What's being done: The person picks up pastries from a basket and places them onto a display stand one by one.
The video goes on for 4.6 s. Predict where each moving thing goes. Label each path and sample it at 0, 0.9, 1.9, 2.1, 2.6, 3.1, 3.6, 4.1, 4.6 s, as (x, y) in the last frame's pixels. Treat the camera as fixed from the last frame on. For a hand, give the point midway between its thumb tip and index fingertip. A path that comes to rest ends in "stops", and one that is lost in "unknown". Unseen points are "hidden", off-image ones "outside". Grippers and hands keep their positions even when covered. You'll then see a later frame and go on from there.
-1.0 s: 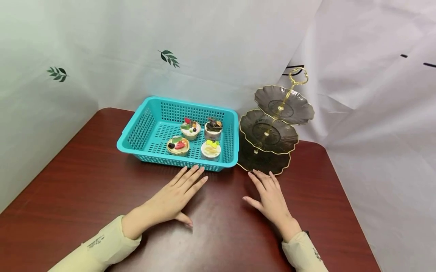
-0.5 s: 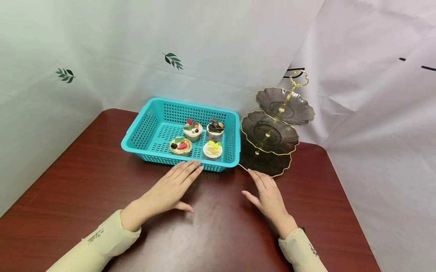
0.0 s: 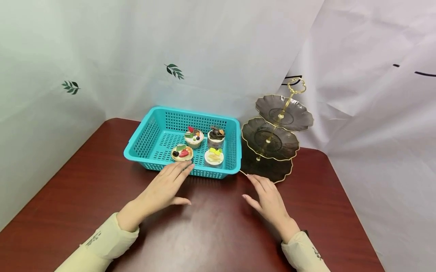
left hand: (188, 187) (169, 169) (145, 155) (142, 153) (137, 151) stops
right hand: (243, 186) (240, 175) (230, 163) (227, 161) (219, 154) (214, 154) (210, 156) (209, 162) (211, 162)

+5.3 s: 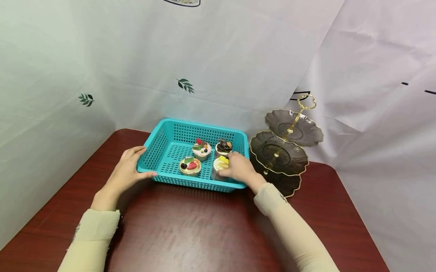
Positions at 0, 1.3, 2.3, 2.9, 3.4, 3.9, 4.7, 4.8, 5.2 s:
pink cup pastry with yellow topping: (221, 166) (239, 163) (278, 168) (302, 160) (297, 156) (292, 153) stops
right hand: (219, 167) (239, 159) (282, 165) (306, 158) (303, 153) (293, 146) stops

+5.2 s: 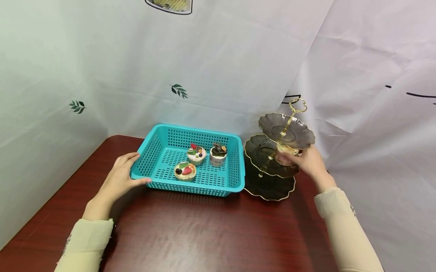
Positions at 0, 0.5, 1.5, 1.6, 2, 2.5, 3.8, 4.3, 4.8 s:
right hand: (288, 150) (292, 153) (284, 156) (283, 156) (275, 158) (250, 154) (201, 159) (187, 159) (183, 169)

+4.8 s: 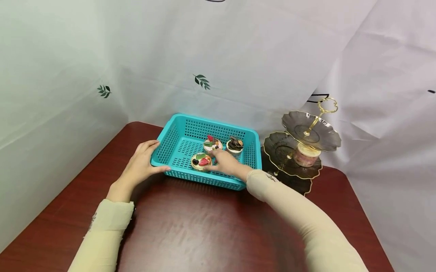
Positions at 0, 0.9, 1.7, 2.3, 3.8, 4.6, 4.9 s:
right hand: (200, 162) (200, 168) (202, 170) (201, 167) (205, 167) (203, 168) (205, 171)

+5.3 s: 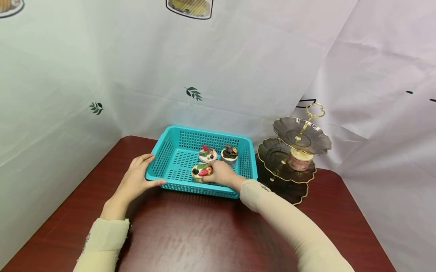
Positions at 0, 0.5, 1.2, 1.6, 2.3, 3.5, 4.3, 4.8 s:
tan cupcake with strawberry and blackberry: (202, 173) (207, 166) (216, 164) (222, 167) (247, 163) (287, 163) stops
right hand: (201, 177) (205, 169) (215, 164) (222, 167) (249, 165) (288, 165) stops

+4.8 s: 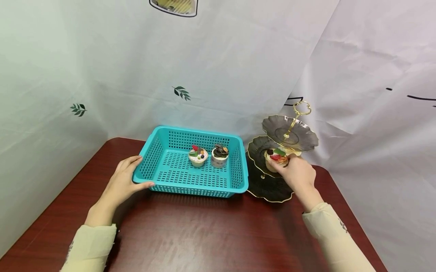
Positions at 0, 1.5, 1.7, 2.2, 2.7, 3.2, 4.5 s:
right hand: (276, 164) (276, 164) (277, 164) (277, 166) (282, 163) (276, 161) (233, 161)

